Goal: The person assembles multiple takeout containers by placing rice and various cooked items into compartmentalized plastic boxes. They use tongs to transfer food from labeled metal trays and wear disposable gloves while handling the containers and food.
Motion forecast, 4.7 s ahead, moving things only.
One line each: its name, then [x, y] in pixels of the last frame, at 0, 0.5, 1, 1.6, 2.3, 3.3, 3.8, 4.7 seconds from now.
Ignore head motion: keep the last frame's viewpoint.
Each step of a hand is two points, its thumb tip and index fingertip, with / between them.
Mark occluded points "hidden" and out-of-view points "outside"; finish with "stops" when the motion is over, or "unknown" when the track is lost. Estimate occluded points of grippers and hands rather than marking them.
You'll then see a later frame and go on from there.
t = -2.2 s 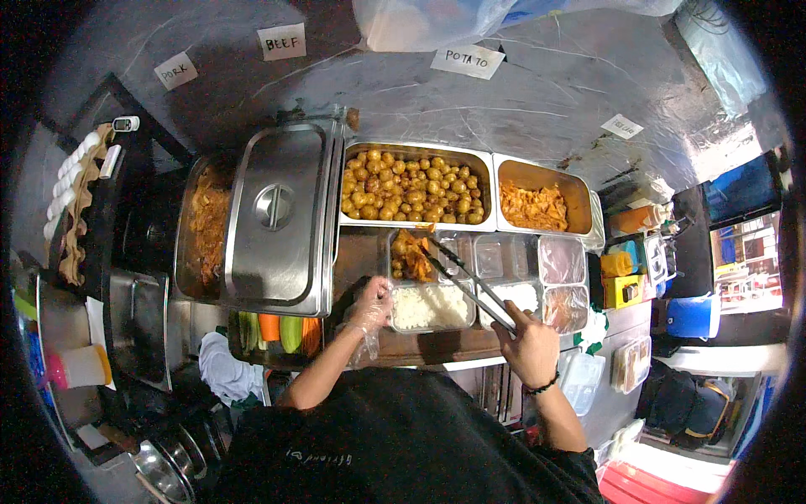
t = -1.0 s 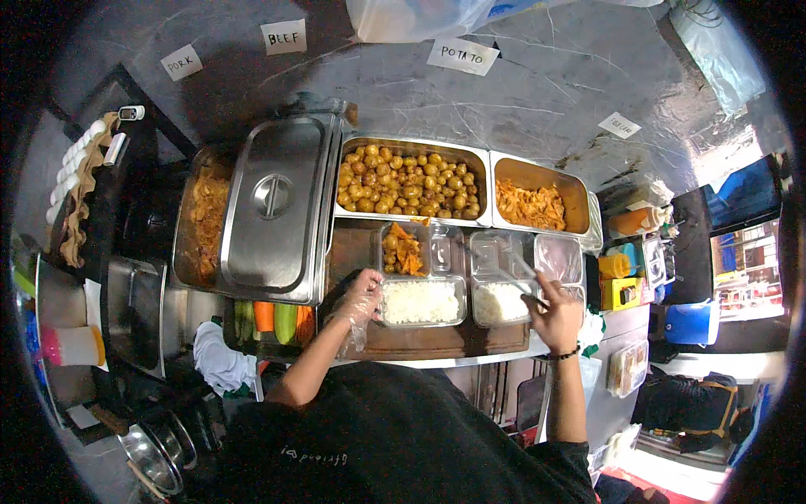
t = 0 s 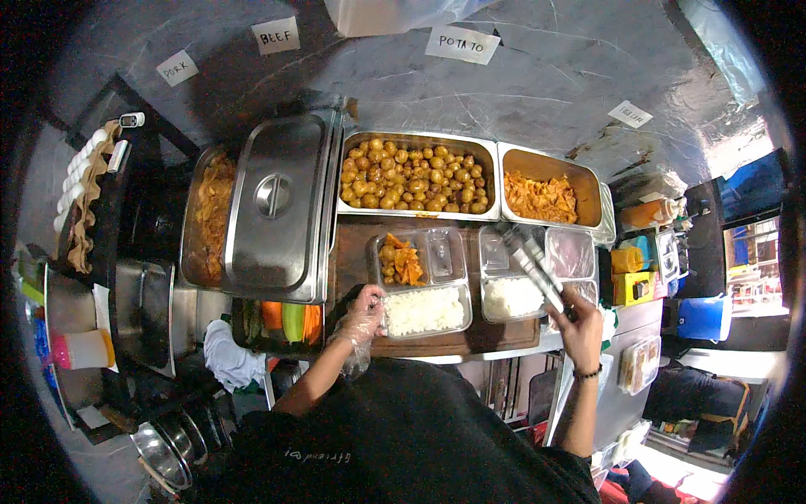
metal tongs with black tips: [534, 268] [466, 267] [497, 267] [568, 221] [566, 228] [503, 194] [519, 220] [511, 288]
clear compartment box with rice: [421, 281] [421, 281] [421, 281] [435, 286] [404, 269] stops
left hand: [383, 308]/[382, 293] [387, 306]/[387, 290] [389, 306]/[388, 291] [391, 290]/[383, 295] [454, 296]/[442, 276] [459, 320]/[447, 292] [383, 301]/[374, 278] [368, 301]/[360, 276]
right hand: [548, 309]/[561, 286] [506, 296]/[502, 269] [540, 300]/[543, 276] [575, 264]/[588, 253] [578, 266]/[590, 253] [537, 206]/[541, 200] [559, 257]/[564, 242] [530, 331]/[543, 312]

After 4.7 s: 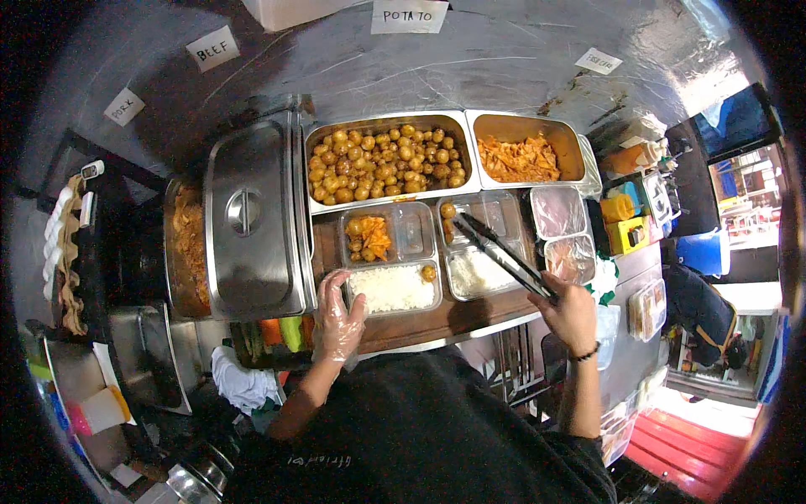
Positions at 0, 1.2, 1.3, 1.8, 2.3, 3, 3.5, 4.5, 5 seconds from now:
metal tongs with black tips: [504, 257] [505, 223] [507, 228] [492, 230] [500, 230] [499, 174] [471, 162] [510, 235] [508, 218]
left hand: [361, 297]/[348, 274] [387, 291]/[369, 272] [386, 291]/[368, 272] [374, 289]/[355, 269] [371, 290]/[352, 270] [375, 294]/[356, 274] [393, 293]/[377, 271] [396, 287]/[382, 264] [398, 285]/[382, 264]
right hand: [532, 298]/[541, 276] [545, 247]/[549, 239] [547, 246]/[552, 240] [543, 228]/[546, 228] [555, 233]/[544, 217] [548, 192]/[544, 171] [519, 169]/[522, 166] [553, 254]/[551, 238] [549, 208]/[539, 202]

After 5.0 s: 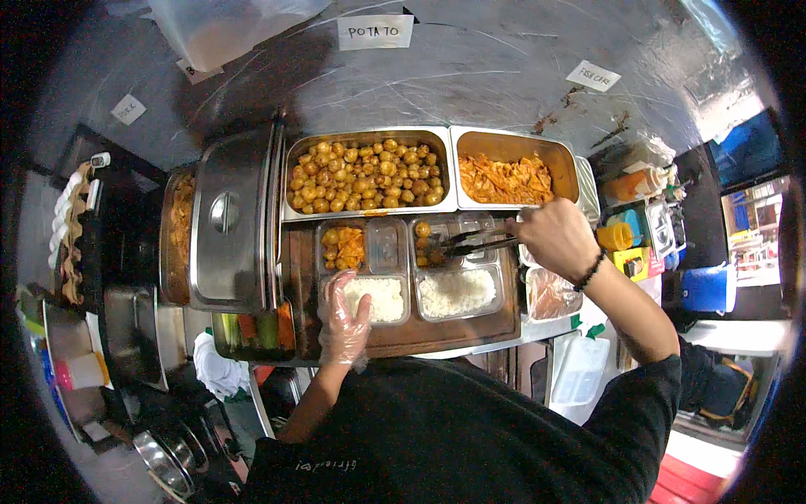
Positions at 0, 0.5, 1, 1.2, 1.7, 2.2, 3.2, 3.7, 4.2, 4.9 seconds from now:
metal tongs with black tips: [481, 242] [488, 246] [494, 250] [497, 205] [534, 186] [548, 185] [481, 270] [484, 259] [524, 186] [551, 228]
left hand: [367, 298]/[351, 275] [381, 301]/[364, 280] [375, 300]/[358, 279] [364, 294]/[349, 272] [366, 293]/[350, 273] [380, 302]/[363, 280] [349, 310]/[338, 286] [359, 307]/[346, 283] [377, 316]/[360, 298] [380, 311]/[365, 289]
right hand: [526, 234]/[516, 227] [536, 248]/[524, 235] [545, 252]/[533, 235] [555, 231]/[546, 197] [566, 205]/[574, 191] [582, 211]/[587, 201] [504, 304]/[516, 297] [520, 296]/[530, 288] [555, 197]/[564, 194] [590, 257]/[591, 236]

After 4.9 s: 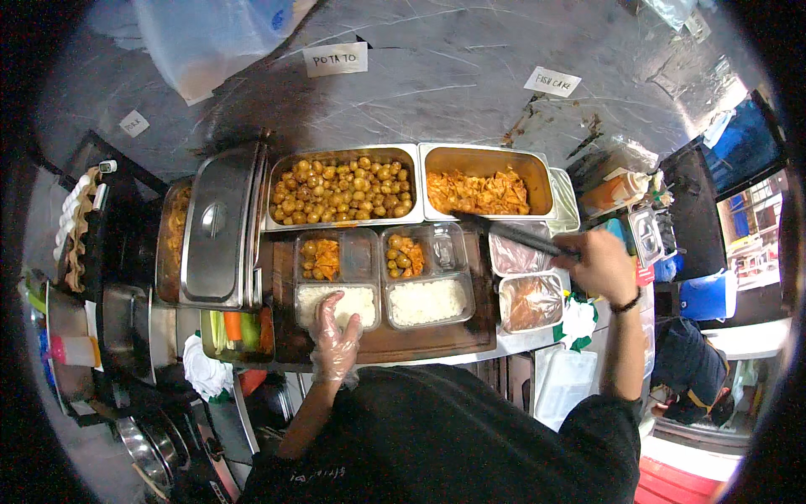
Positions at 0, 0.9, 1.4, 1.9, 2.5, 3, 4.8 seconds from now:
metal tongs with black tips: [516, 236] [509, 203] [518, 193] [513, 252] [455, 266] [450, 279] outside
left hand: [353, 318]/[339, 296] [330, 323]/[316, 303] [343, 328]/[327, 308] [337, 320]/[326, 297] [319, 319]/[308, 298] [309, 294]/[290, 271] [617, 422]/[612, 419]
right hand: [558, 263]/[560, 242] [542, 236]/[549, 213] [556, 213]/[558, 199] [554, 288]/[560, 271] [477, 306]/[490, 291] [476, 317]/[483, 297] outside

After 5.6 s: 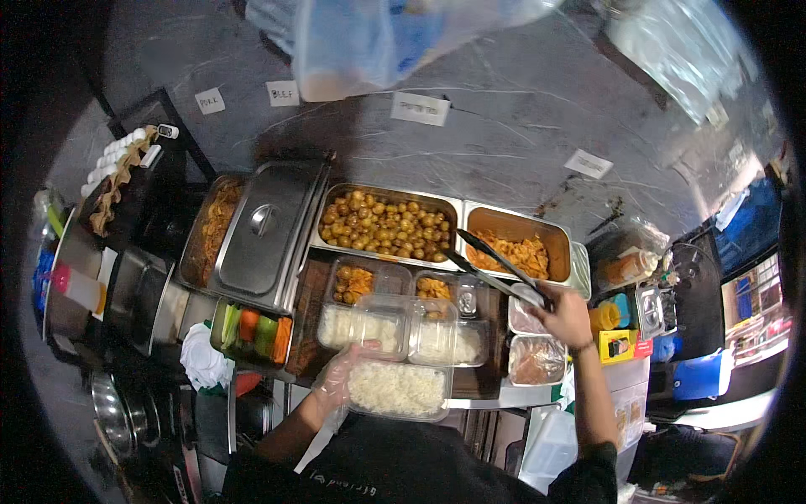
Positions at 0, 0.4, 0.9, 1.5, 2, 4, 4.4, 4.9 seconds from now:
metal tongs with black tips: [500, 271] [443, 227] [434, 243] [466, 299] [496, 310] [512, 246] [539, 240] [542, 266]
clear compartment box with rice: [402, 358] [370, 333] [395, 323] [446, 298] [467, 299] [420, 335] [451, 310] [458, 318]
left hand: [357, 343]/[381, 346] [318, 330]/[352, 331] [348, 316]/[375, 319] [405, 310]/[432, 303] [423, 312]/[460, 308] [365, 331]/[391, 329] [401, 315]/[423, 310] [409, 319]/[432, 314]
right hand: [526, 309]/[537, 286] [466, 242]/[470, 214] [467, 260]/[467, 241] [508, 328]/[511, 304] [539, 342]/[545, 320] [541, 260]/[549, 252] [570, 260]/[572, 247] [564, 295]/[573, 288]

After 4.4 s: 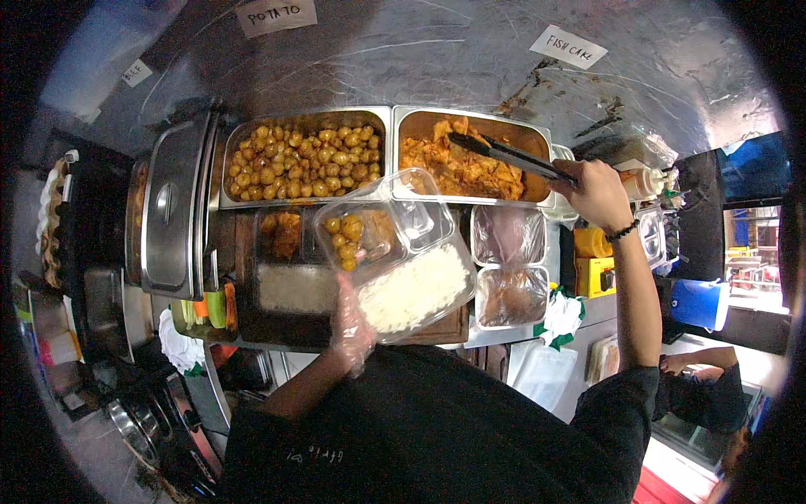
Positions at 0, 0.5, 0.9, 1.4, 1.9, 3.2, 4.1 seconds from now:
metal tongs with black tips: [513, 157] [518, 190] [504, 221] [479, 260] [492, 252] [549, 175] [505, 221]
clear compartment box with rice: [397, 256] [408, 264] [426, 237] [431, 239] [437, 253] [421, 255] [434, 280]
left hand: [332, 274]/[365, 257] [345, 274]/[379, 258] [381, 257]/[400, 243] [385, 250]/[426, 239] [386, 252]/[423, 252] [368, 252]/[394, 248] [378, 262]/[412, 263]
right hand: [555, 187]/[558, 169] [546, 232]/[559, 221] [545, 291]/[559, 270] [527, 317]/[540, 285] [557, 301]/[560, 263] [604, 215]/[603, 189] [594, 232]/[577, 211]

